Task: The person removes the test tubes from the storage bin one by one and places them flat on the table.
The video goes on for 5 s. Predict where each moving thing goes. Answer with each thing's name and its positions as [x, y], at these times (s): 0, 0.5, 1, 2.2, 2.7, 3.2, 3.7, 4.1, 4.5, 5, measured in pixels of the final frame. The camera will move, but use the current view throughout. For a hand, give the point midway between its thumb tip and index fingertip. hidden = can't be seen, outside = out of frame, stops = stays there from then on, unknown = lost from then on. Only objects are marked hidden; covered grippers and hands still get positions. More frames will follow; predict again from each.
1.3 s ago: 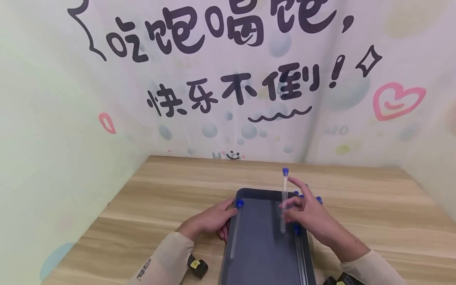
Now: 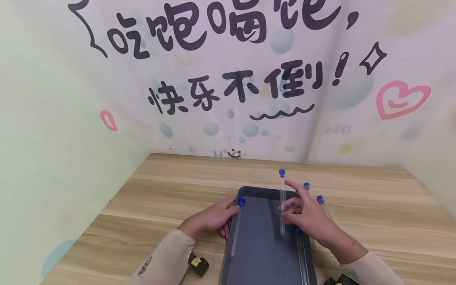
clear test tube with blue cap: [282, 203] [282, 203] hidden [286, 199] [288, 197] [289, 196] [288, 196] [283, 198] [284, 199] [292, 196]

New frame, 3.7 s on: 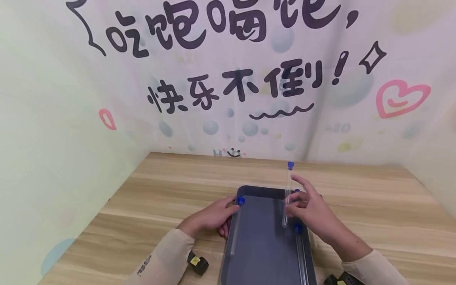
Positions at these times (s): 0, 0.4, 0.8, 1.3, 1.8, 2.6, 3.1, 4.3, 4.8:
clear test tube with blue cap: [288, 195] [283, 197] [283, 198] [292, 195] [303, 194] [312, 203] [315, 204] stops
right hand: [286, 191] [282, 192] [283, 192] [291, 188] [302, 187] [309, 196] [309, 199] [310, 202] [311, 203]

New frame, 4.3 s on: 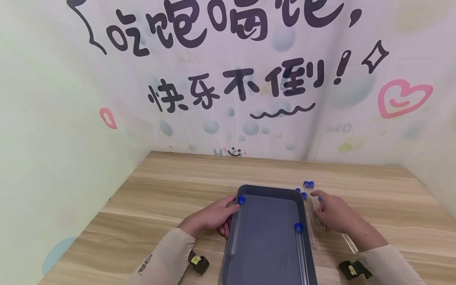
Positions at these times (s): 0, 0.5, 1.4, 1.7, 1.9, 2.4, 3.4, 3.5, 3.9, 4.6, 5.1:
right hand: [311, 202] [311, 203] [312, 203] [312, 200] [310, 198] [301, 196] [282, 199] [277, 197] [253, 192] [242, 200] [240, 208]

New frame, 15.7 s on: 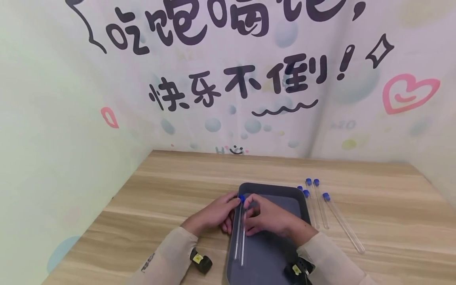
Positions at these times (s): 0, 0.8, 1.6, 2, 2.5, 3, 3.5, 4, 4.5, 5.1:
clear test tube with blue cap: [242, 230] [246, 225] [259, 212] [287, 215] [308, 213] [321, 206] [328, 207] [331, 211] [331, 214] [330, 216]
right hand: [243, 215] [244, 208] [253, 193] [282, 196] [302, 195] [313, 195] [318, 197] [320, 202] [321, 204] [322, 206]

